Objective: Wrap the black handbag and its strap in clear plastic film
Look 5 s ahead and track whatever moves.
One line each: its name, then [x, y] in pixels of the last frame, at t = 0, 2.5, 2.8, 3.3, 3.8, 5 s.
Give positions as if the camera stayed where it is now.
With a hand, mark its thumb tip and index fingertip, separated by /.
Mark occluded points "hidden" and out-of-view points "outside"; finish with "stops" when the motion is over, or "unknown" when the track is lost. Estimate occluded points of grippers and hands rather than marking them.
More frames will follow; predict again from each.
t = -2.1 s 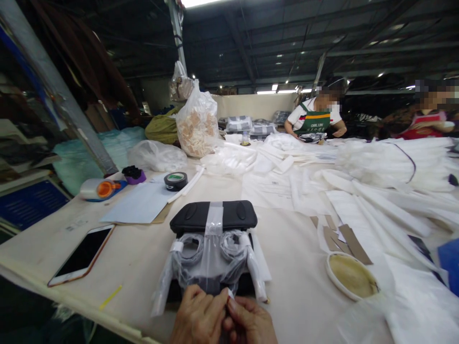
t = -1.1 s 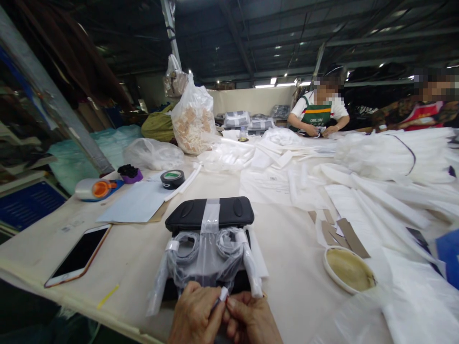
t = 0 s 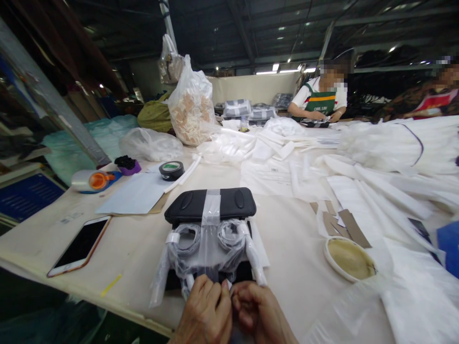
left hand: [222, 302]/[229, 286] [219, 295]/[227, 291] [219, 297]/[228, 288] [217, 291]/[220, 278] [222, 288]/[227, 300] [222, 282]/[221, 297]
right hand: [244, 296]/[238, 302] [230, 290]/[233, 303] [229, 288]/[235, 303] [226, 282]/[235, 299] [230, 293]/[232, 302] [226, 285]/[233, 283]

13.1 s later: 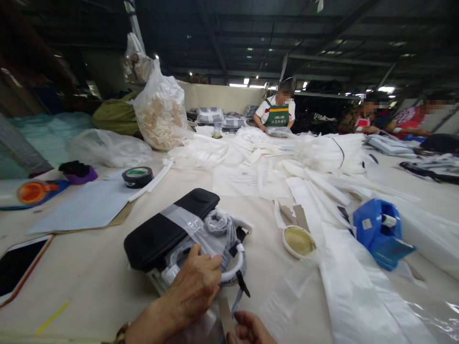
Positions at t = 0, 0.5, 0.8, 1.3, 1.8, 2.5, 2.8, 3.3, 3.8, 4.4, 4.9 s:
small white and brown cardboard strip: hidden [253, 289] [244, 294] [235, 285] [238, 283] [225, 263] [223, 264] [223, 270] [221, 276] [224, 285] [227, 287]
left hand: [217, 281]/[213, 287] [226, 276]/[224, 283] [226, 275]/[223, 282] [222, 275]/[222, 283] [222, 274]/[222, 283] [211, 278]/[223, 281] [214, 274]/[220, 284] [217, 279]/[230, 276] [218, 274]/[221, 284] [216, 284]/[222, 294] [221, 285]/[218, 294]

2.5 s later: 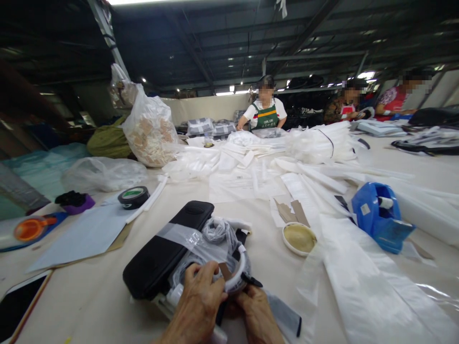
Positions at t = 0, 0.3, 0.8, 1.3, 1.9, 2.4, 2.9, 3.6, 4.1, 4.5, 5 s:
small white and brown cardboard strip: [225, 272] [224, 274] [224, 280] [223, 288] [225, 296] [229, 298] [230, 299] [231, 293] stops
left hand: [212, 290]/[224, 293] [216, 286]/[222, 295] [218, 291]/[231, 285] [219, 286]/[223, 296] [216, 296]/[223, 306] [223, 297]/[220, 307] [222, 294]/[220, 300] [222, 289]/[227, 298] [221, 289]/[228, 295] stops
right hand: [230, 295]/[226, 289] [227, 293]/[225, 285] [227, 289]/[224, 283] [227, 297]/[228, 298] [227, 299]/[227, 303] [226, 296]/[228, 302] [229, 307]/[228, 304] [231, 300]/[228, 301] [231, 299]/[227, 301] [232, 298]/[228, 302] [231, 297]/[231, 309]

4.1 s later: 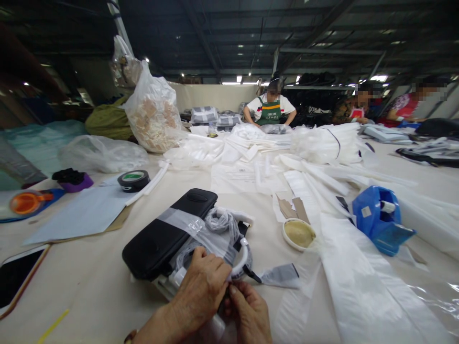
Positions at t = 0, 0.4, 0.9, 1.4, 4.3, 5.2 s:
left hand: [221, 275]/[228, 281] [221, 277]/[228, 280] [221, 276]/[225, 279] [225, 276]/[227, 287] [220, 280]/[232, 277] [222, 272]/[229, 271]

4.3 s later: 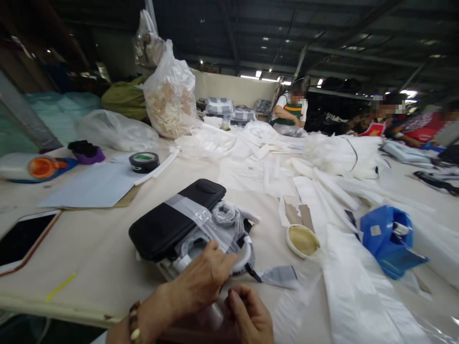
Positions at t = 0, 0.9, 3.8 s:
left hand: [221, 272]/[233, 271] [223, 265]/[230, 265] [156, 279]/[156, 228]

